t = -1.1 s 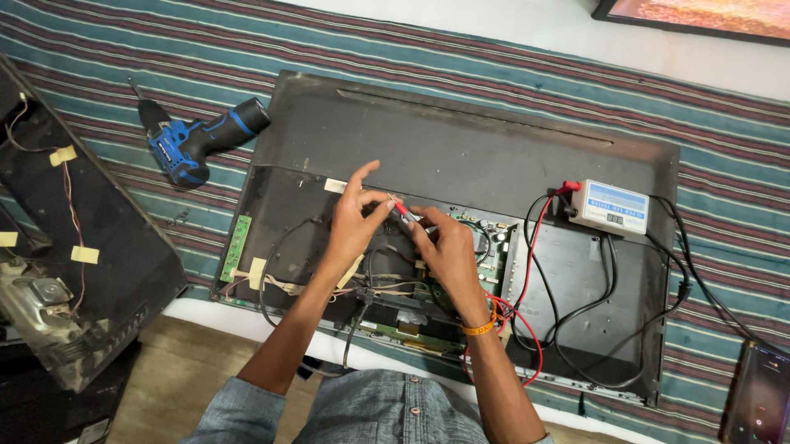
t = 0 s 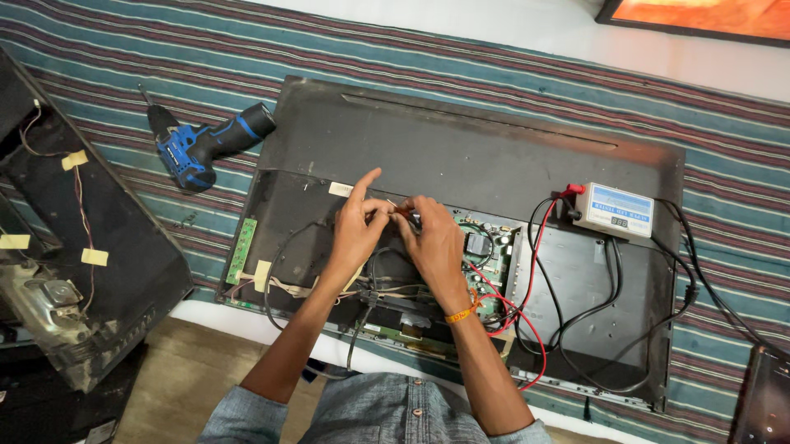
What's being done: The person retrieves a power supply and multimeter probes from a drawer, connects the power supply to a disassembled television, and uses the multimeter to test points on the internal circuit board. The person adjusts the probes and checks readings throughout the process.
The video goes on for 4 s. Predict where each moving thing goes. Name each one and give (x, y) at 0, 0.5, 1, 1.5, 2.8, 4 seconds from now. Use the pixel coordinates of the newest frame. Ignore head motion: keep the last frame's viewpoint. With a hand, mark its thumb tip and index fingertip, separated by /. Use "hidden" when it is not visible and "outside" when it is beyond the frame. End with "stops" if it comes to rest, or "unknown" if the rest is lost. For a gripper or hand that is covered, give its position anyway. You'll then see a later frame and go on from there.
red and black test probes: (406, 212) (405, 213) (407, 215) (406, 214) (406, 214) (394, 223)
left hand: (385, 209)/(376, 170) (396, 215)/(386, 182) (391, 210)/(383, 179) (390, 207)/(381, 179) (378, 217)/(377, 212) (380, 211)/(385, 213)

